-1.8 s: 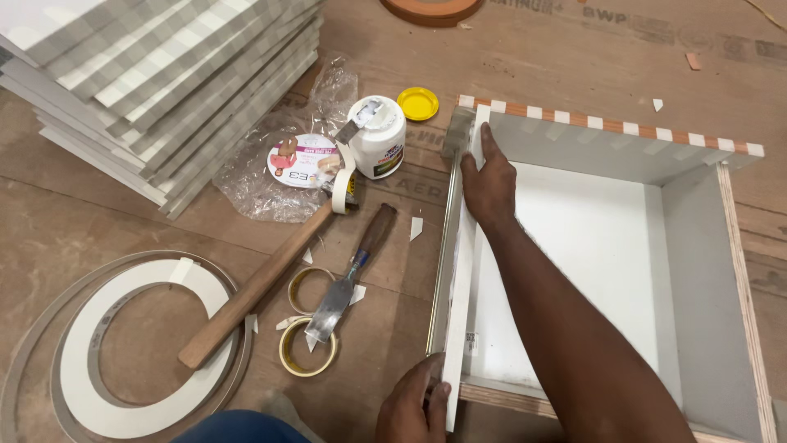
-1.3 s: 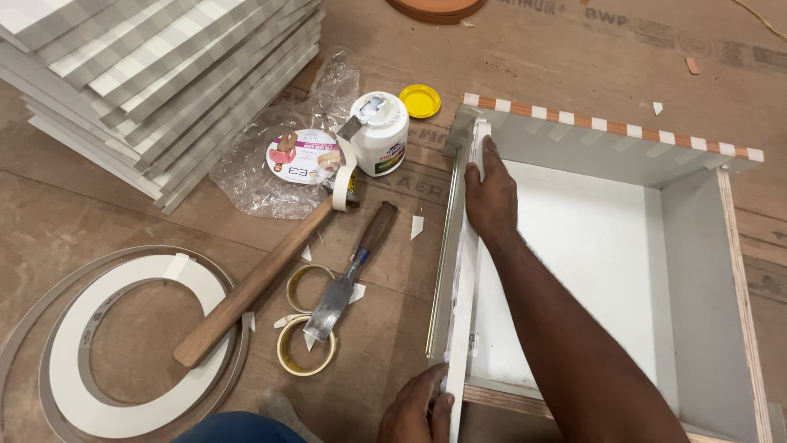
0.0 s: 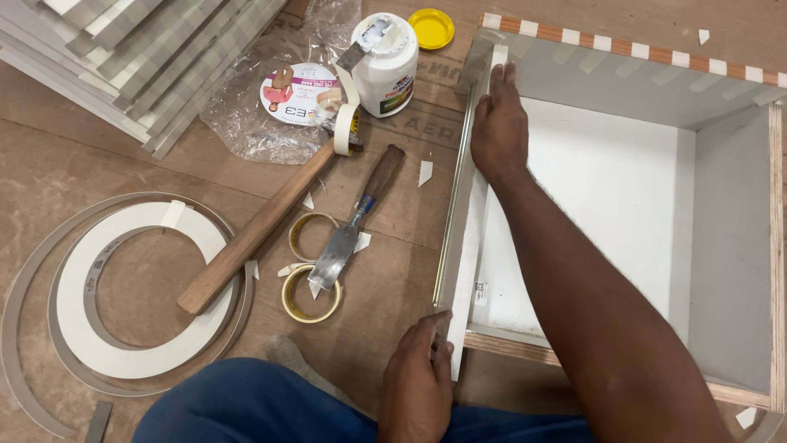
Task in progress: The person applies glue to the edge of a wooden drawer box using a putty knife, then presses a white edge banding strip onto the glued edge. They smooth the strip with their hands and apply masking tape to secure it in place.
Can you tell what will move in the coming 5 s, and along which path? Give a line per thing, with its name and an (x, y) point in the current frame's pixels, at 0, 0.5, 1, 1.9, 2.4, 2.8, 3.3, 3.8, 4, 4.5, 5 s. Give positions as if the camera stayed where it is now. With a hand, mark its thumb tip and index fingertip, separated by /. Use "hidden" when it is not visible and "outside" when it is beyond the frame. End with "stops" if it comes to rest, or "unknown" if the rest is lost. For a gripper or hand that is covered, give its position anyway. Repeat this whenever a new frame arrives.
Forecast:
white edge banding strip: (473, 219) (472, 216) (472, 214) (482, 229) (476, 221) (483, 213) (488, 211) (475, 226) (469, 218) (470, 213) (468, 207)
left hand: (446, 344)/(445, 310) (444, 344)/(443, 310) (444, 343)/(443, 308) (419, 333)/(410, 310) (455, 302)/(421, 272) (471, 267)/(434, 241) (466, 274)/(430, 239) (464, 285)/(427, 236) (463, 291)/(425, 241) (466, 288)/(431, 243) (470, 259)/(432, 220)
right hand: (486, 97)/(500, 65) (484, 96)/(496, 64) (489, 95)/(501, 64) (467, 319)/(472, 287) (448, 339)/(474, 317) (450, 336)/(466, 335) (444, 351)/(478, 275) (461, 167)/(501, 118) (465, 103)/(497, 61) (480, 91)/(497, 60) (479, 89)/(496, 59)

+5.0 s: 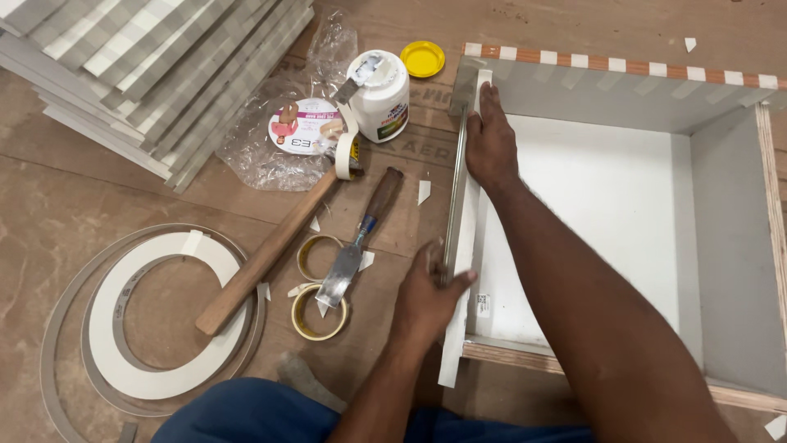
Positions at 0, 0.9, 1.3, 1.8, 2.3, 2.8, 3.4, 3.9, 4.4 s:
left hand: (474, 275)/(437, 239) (476, 244)/(455, 199) (475, 241)/(454, 196) (495, 258)/(463, 213) (514, 366)/(451, 291) (494, 231)/(470, 183) (487, 372)/(451, 312) (473, 234)/(433, 219) (489, 81)/(452, 85)
right hand: (474, 114)/(488, 85) (468, 107)/(488, 72) (451, 126)/(487, 87) (461, 114)/(483, 75) (462, 115)/(486, 76) (460, 113)/(484, 72) (482, 146)/(516, 111) (445, 337)/(469, 335) (446, 339)/(468, 340)

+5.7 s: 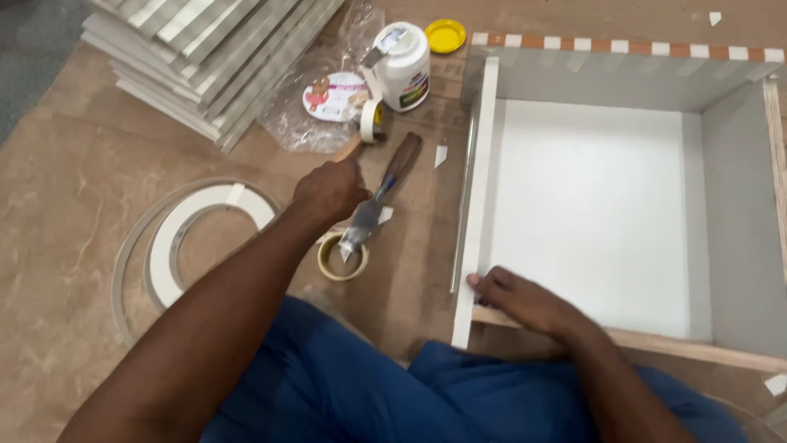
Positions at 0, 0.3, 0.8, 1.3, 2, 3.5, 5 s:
masking tape roll with yellow core: (343, 256) (348, 272) (406, 251) (463, 103) (462, 71) (466, 114) (464, 90)
left hand: (372, 197)/(357, 186) (372, 273)/(361, 255) (408, 242)/(405, 243) (475, 131)/(478, 121) (480, 62)/(467, 80) (496, 95)/(475, 112) (484, 84)/(473, 101)
right hand: (474, 278)/(488, 301) (491, 272)/(501, 289) (513, 236)/(518, 236) (509, 103)/(508, 110) (527, 65)/(526, 74) (495, 73)/(516, 80) (542, 80)/(541, 92)

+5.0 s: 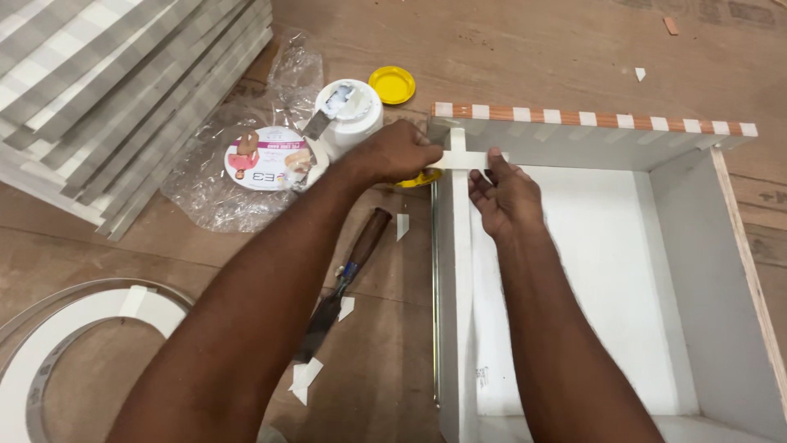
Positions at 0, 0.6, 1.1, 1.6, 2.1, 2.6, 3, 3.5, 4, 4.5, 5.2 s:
masking tape roll with yellow core: (418, 174) (401, 201) (406, 198) (409, 213) (388, 221) (442, 218) (417, 203) (398, 227) (409, 228) (412, 235) (388, 250)
left hand: (436, 157)/(423, 173) (443, 175)/(409, 188) (438, 174)/(415, 186) (425, 191)/(420, 196) (407, 214)/(386, 227) (449, 230)/(445, 226) (433, 193)/(423, 207) (444, 205)/(412, 219) (446, 202)/(414, 223) (437, 205)/(425, 216) (420, 236)/(406, 241)
right hand: (494, 150)/(492, 160) (449, 178)/(455, 182) (444, 160)/(467, 157) (443, 167)/(472, 156) (445, 198)/(466, 198) (466, 191)/(463, 203) (499, 182)/(499, 191) (465, 194)/(461, 209) (449, 190)/(471, 188) (441, 197)/(465, 191) (442, 212)/(471, 188)

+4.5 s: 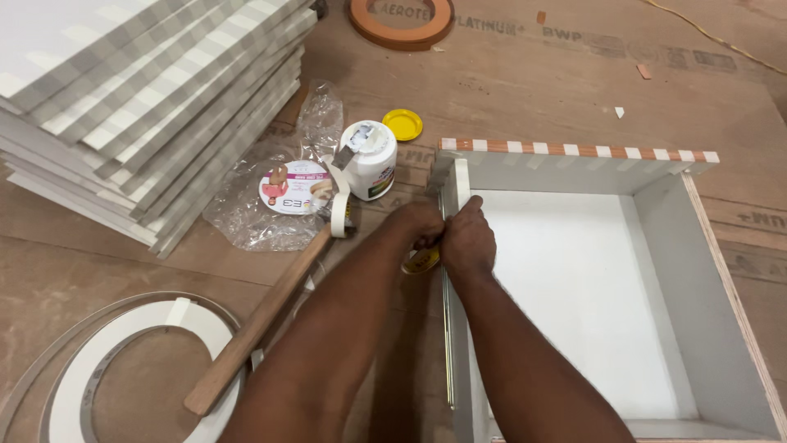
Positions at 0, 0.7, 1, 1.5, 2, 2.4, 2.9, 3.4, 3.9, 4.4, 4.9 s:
masking tape roll with yellow core: (422, 257) (401, 268) (403, 260) (433, 260) (422, 254) (411, 279) (419, 280) (416, 302) (444, 295) (416, 290) (411, 307)
left hand: (443, 230)/(433, 240) (429, 254)/(417, 260) (423, 263)/(403, 242) (437, 282)/(438, 279) (436, 249)/(425, 260) (449, 259)/(415, 275) (450, 251)/(423, 275) (428, 278)/(416, 287) (460, 308)/(441, 312) (435, 287)/(423, 297) (447, 286)/(424, 305)
right hand: (448, 218)/(468, 213) (449, 231)/(473, 211) (456, 246)/(475, 239) (459, 256)/(457, 246) (495, 239)/(492, 246) (466, 244)/(463, 255) (449, 244)/(467, 262) (453, 255)/(474, 239) (471, 276)/(467, 287) (487, 275)/(481, 279) (460, 278)/(453, 289)

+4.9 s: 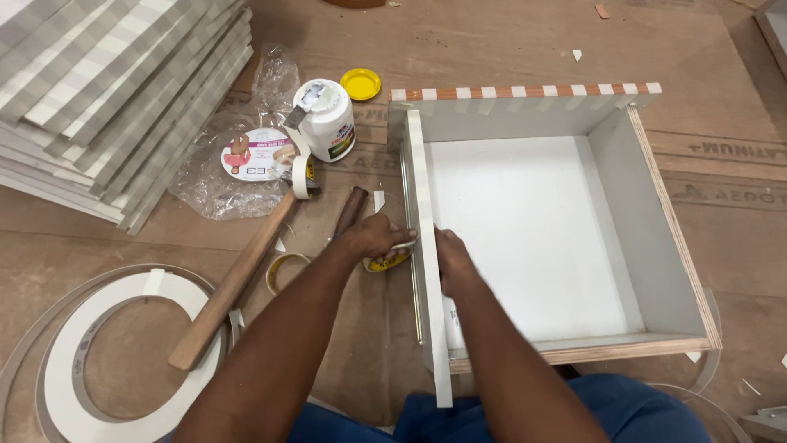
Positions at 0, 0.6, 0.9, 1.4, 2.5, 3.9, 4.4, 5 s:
masking tape roll with yellow core: (386, 257) (387, 257) (388, 274) (406, 265) (393, 289) (381, 264) (378, 264) (402, 275)
left hand: (418, 233)/(398, 254) (409, 231)/(396, 250) (402, 263)/(396, 264) (415, 281)/(408, 278) (422, 265)/(401, 284) (398, 229)/(379, 237) (382, 286)/(379, 277) (416, 267)/(403, 267)
right hand: (431, 226)/(426, 238) (412, 234)/(440, 193) (416, 236)/(440, 189) (427, 256)/(430, 256) (435, 259)/(434, 263) (416, 266)/(453, 245) (427, 277)/(444, 269) (476, 257)/(466, 254)

